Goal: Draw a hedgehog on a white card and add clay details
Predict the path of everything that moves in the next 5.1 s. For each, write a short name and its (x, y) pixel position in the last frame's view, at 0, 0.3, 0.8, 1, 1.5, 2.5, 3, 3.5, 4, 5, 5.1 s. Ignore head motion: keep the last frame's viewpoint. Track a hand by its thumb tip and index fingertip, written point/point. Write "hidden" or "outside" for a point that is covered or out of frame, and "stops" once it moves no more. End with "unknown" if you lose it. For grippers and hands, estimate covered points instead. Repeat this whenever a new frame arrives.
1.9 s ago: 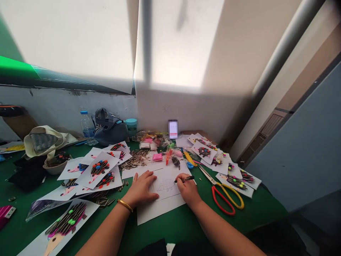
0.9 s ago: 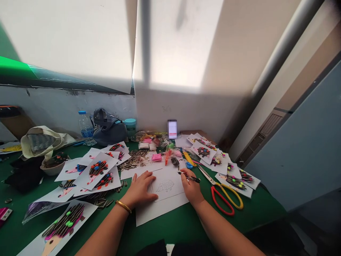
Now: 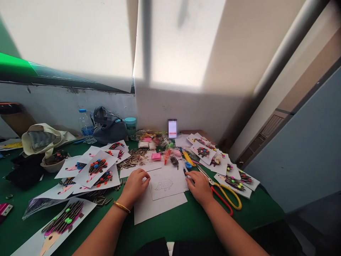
left hand: (149, 178)/(149, 179) (155, 186)/(155, 180) (159, 199)/(159, 180) (158, 198)/(159, 180) (158, 199)/(159, 180) (158, 199)/(159, 180) (158, 199)/(160, 180) (158, 195)/(160, 180) unknown

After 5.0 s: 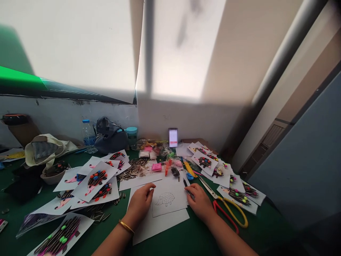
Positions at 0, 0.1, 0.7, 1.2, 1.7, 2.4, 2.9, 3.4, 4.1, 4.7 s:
black pen: (187, 187) (186, 187) (186, 188) (183, 188) (183, 188) (184, 187) hidden hidden (180, 189) (180, 189)
bag of dark clay: (175, 172) (175, 172) (175, 172) (175, 172) (175, 172) (175, 172) (175, 172) (178, 172) (173, 179) (173, 179)
left hand: (153, 190)/(155, 190) (152, 190)/(155, 187) (153, 200)/(155, 191) (154, 200)/(153, 190) (154, 198)/(152, 191) (151, 191)/(151, 192) (156, 196)/(157, 191) (156, 198)/(157, 194) (156, 193)/(157, 191) (155, 193)/(157, 191)
right hand: (190, 195)/(185, 189) (190, 195)/(185, 190) (188, 195)/(184, 190) (187, 196)/(184, 190) (189, 195)/(185, 189) (190, 194)/(186, 189) (180, 181)/(180, 173) (179, 175)/(179, 167) (178, 183)/(174, 172) (189, 175)/(190, 169)

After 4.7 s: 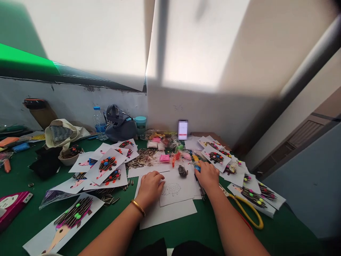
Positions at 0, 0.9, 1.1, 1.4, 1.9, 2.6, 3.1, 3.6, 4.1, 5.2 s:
bag of blue clay: (198, 169) (171, 183) (172, 182) (194, 167) stops
bag of light pink clay: (186, 156) (186, 156) (186, 156) (186, 156) (185, 155) (175, 181) (174, 184) (173, 185) (175, 183) (176, 184)
left hand: (162, 182)/(164, 180) (169, 182)/(169, 183) (168, 182)/(168, 183) (163, 177)/(164, 175) (162, 177)/(164, 176) (170, 182)/(169, 180) (166, 182)/(167, 180) (172, 183)/(171, 184) (167, 179)/(167, 180) (166, 182)/(171, 179)
right hand: (197, 168)/(199, 162) (169, 186)/(169, 180) (171, 183)/(170, 180) (193, 168)/(193, 163) (186, 154)/(186, 153) (175, 184)/(175, 171) (170, 189)/(170, 177) (173, 186)/(169, 181) (172, 186)/(171, 181) (173, 187)/(173, 179)

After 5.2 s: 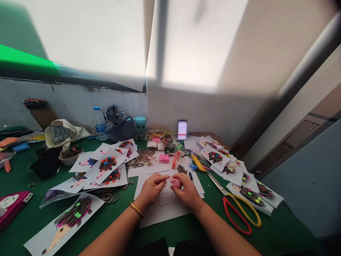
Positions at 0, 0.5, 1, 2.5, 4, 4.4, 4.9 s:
left hand: (166, 181)/(170, 178) (172, 186)/(173, 183) (171, 181)/(168, 183) (169, 186)/(170, 186) (172, 187)/(174, 188) (170, 185)/(173, 184) (166, 177)/(161, 175)
right hand: (173, 186)/(172, 178) (173, 186)/(172, 186) (172, 187)/(170, 177) (176, 189)/(175, 186) (173, 186)/(177, 184) (173, 183)/(179, 183) (178, 178)/(175, 180)

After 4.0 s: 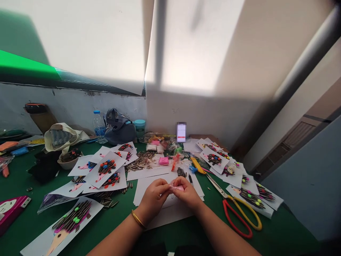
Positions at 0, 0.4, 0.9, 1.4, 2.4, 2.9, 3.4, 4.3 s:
bag of light pink clay: (178, 188) (179, 188) (176, 188) (190, 167) stops
small piece of pink clay: hidden hidden (163, 181) (163, 178) (168, 187) (169, 184) (170, 186) (170, 181)
left hand: (172, 190)/(174, 191) (170, 188)/(173, 187) (165, 180)/(161, 178) (163, 178)/(165, 177) (169, 183)/(169, 192) (169, 182)/(170, 190) (170, 184)/(171, 190) (167, 182)/(170, 180)
right hand: (172, 189)/(176, 187) (172, 186)/(179, 186) (178, 181)/(175, 183) (192, 168)/(187, 161) (168, 192)/(166, 185) (172, 190)/(168, 182) (171, 190)/(166, 181) (176, 187)/(170, 179)

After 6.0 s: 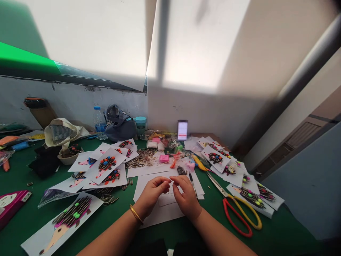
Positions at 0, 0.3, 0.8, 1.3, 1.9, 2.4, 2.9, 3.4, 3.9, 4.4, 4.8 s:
small piece of pink clay: (171, 182) (171, 183) (165, 177) (169, 180) (169, 180) (170, 183) (169, 184) (169, 185) (166, 183) (169, 183) (170, 186)
left hand: (169, 181)/(170, 184) (171, 183)/(170, 182) (165, 177)/(167, 176) (167, 178)/(169, 179) (167, 180)/(169, 180) (169, 182)/(168, 173) (171, 183)/(172, 186) (172, 187)/(169, 181) (169, 183)/(168, 185) (171, 183)/(170, 186) (171, 186)/(170, 180)
right hand: (175, 186)/(170, 179) (175, 186)/(170, 179) (183, 178)/(180, 170) (175, 186)/(170, 178) (176, 185)/(170, 179) (173, 187)/(170, 179) (172, 186)/(169, 184) (172, 185)/(168, 186) (176, 185)/(170, 180) (175, 186)/(170, 181) (171, 188)/(169, 190)

